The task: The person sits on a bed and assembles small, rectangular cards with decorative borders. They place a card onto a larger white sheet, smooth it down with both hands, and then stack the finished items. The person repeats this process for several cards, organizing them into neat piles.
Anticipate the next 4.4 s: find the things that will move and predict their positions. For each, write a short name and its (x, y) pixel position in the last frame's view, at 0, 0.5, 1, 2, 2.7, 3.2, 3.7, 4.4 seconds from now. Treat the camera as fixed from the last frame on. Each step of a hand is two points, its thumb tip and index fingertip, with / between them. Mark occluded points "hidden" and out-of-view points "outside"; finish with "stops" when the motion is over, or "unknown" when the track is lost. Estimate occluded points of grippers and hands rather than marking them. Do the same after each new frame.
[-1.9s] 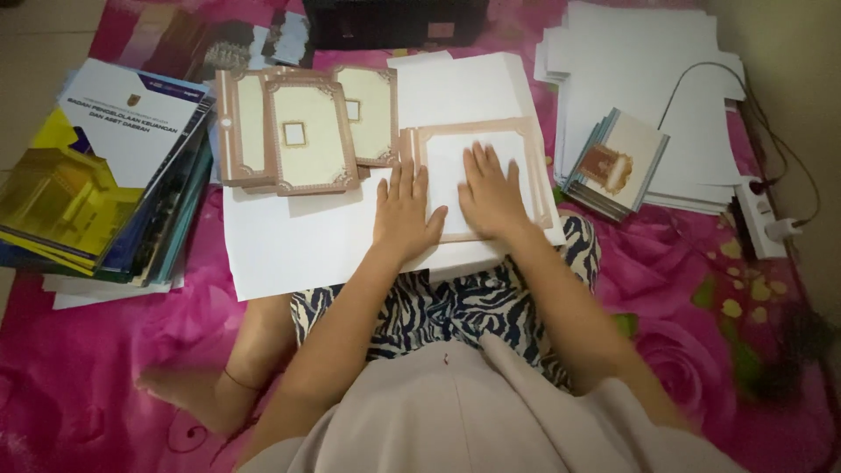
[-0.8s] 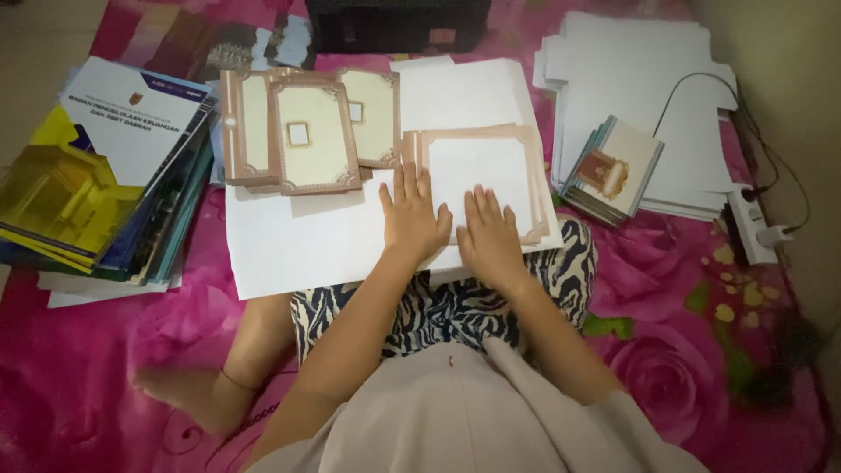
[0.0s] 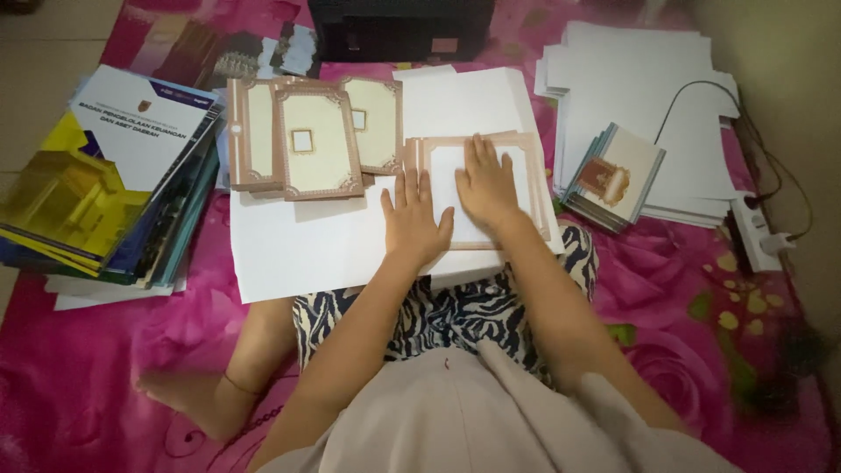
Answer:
right hand: (460, 169)/(469, 142) (514, 264)/(528, 230) (463, 164)/(474, 138) (460, 227)/(469, 198) (458, 193)/(469, 164) (484, 261)/(493, 227) (460, 200)/(469, 174) (460, 171)/(468, 145)

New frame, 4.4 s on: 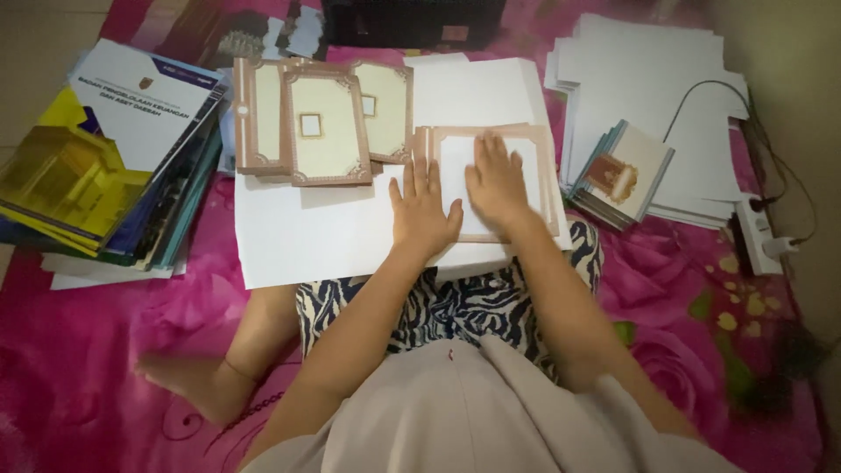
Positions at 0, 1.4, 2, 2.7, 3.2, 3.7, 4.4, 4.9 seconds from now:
right hand: (470, 164)/(478, 138) (470, 186)/(482, 158) (468, 215)/(476, 186) (468, 185)/(478, 157) (475, 221)/(482, 190) (474, 220)/(484, 190) (496, 228)/(502, 198) (549, 190)/(568, 175)

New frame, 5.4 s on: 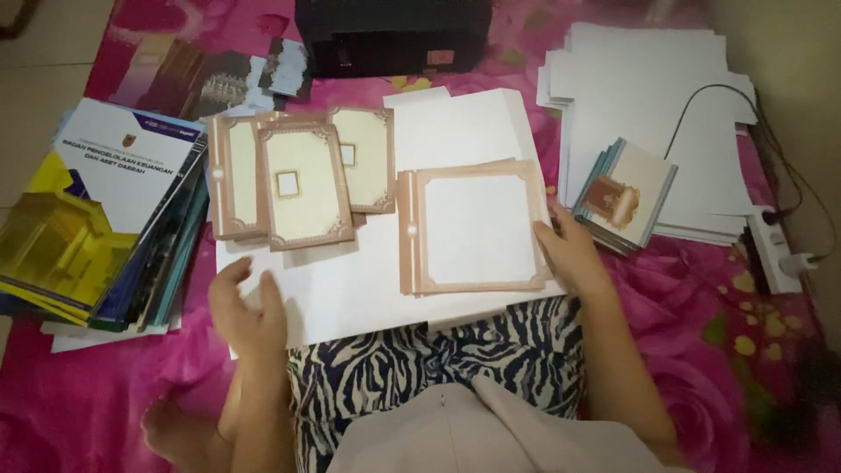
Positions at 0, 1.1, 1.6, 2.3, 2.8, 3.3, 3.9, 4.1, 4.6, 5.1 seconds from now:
left hand: (269, 273)/(251, 259) (497, 257)/(484, 212) (498, 277)/(491, 233) (494, 221)/(486, 184) (453, 293)/(434, 251) (489, 201)/(478, 167) (484, 207)/(474, 171) (496, 274)/(490, 231) (494, 246)/(484, 204) (494, 212)/(480, 175)
right hand: (531, 223)/(549, 207) (508, 242)/(517, 210) (507, 230)/(519, 203) stops

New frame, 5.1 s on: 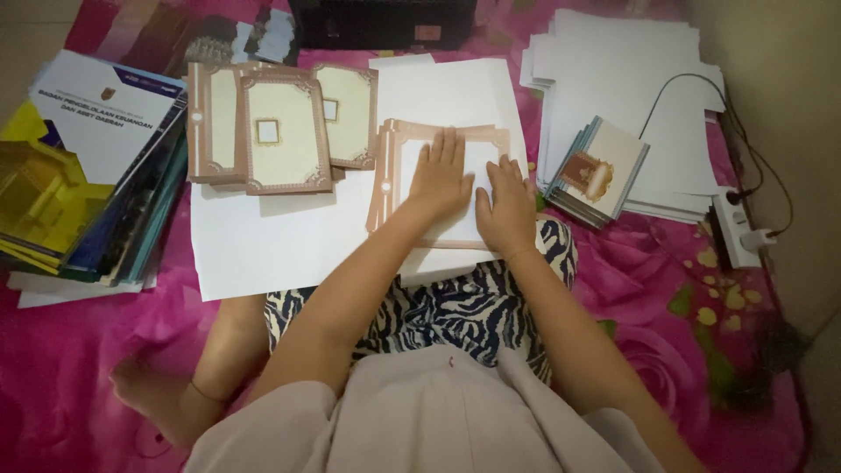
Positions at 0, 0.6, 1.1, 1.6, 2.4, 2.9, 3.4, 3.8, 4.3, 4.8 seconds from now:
left hand: (471, 173)/(459, 138) (449, 249)/(438, 209) (465, 243)/(465, 203) (462, 194)/(454, 156) (470, 243)/(470, 204) (462, 245)/(462, 204) (463, 223)/(467, 185) (466, 233)/(463, 196) (466, 196)/(458, 159) (463, 173)/(454, 140)

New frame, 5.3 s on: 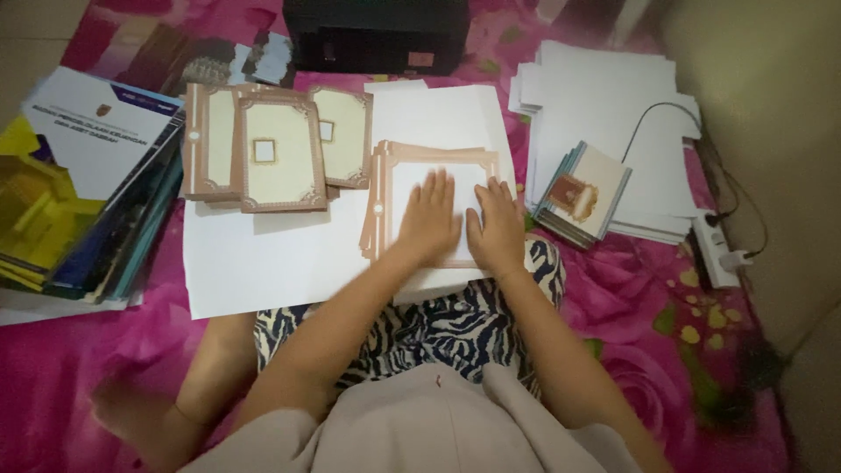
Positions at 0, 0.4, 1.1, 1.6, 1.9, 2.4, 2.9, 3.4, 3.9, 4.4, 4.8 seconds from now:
stack of open brown-bordered cards with white centers: (435, 205) (435, 205) (467, 205) (511, 224) (486, 197) (448, 200) (477, 166) (629, 151) (582, 186) stops
large white sheet: (351, 204) (351, 204) (351, 204) (351, 204) (351, 204) (351, 204) (351, 204) (351, 204) (351, 204) (354, 181) (346, 182)
left hand: (459, 213)/(450, 177) (447, 279)/(448, 237) (442, 260)/(419, 215) (454, 246)/(432, 204) (417, 200)/(380, 152) (384, 228)/(375, 203) (408, 215)/(401, 200) (554, 173)/(554, 150) (489, 211)/(490, 164) (208, 239)/(187, 253) (212, 239)/(197, 251)
right hand: (469, 208)/(476, 188) (471, 206)/(477, 187) (508, 214)/(528, 198) (553, 243)/(560, 228) (538, 226)/(552, 204) (479, 234)/(480, 226) (500, 216)/(514, 217) (641, 212)/(670, 198) (616, 213)/(634, 215) (501, 190)/(508, 193) (478, 191)/(487, 190)

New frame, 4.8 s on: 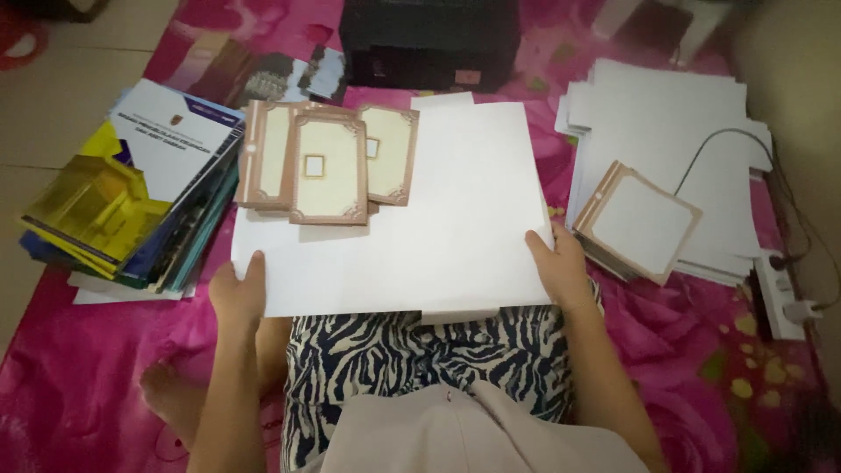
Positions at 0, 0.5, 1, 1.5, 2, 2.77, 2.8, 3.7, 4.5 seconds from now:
large white sheet: (393, 209) (404, 190) (400, 189) (416, 167) (430, 190) (387, 226) (386, 225) (393, 254) (393, 254)
cream card with ornate brown border: (328, 166) (328, 166) (328, 166) (328, 166) (328, 166) (328, 166) (328, 166) (328, 166) (332, 228)
cream card with ornate brown border: (386, 154) (386, 154) (386, 154) (386, 154) (386, 154) (386, 154) (386, 154) (386, 154) (386, 212)
left hand: (259, 255)/(244, 264) (271, 241)/(259, 251) (259, 241)/(245, 243) (264, 223)/(251, 227) (268, 229)/(262, 232) (254, 268)/(234, 268) (251, 270)/(236, 272) (317, 292)/(276, 276) (326, 252)/(307, 226)
right hand: (529, 228)/(538, 226) (548, 214)/(561, 208) (556, 193)/(568, 183) (581, 191)/(583, 181) (603, 200)/(612, 195) (530, 251)/(541, 244) (529, 251)/(541, 245) (517, 272)/(564, 241) (402, 266)/(408, 247)

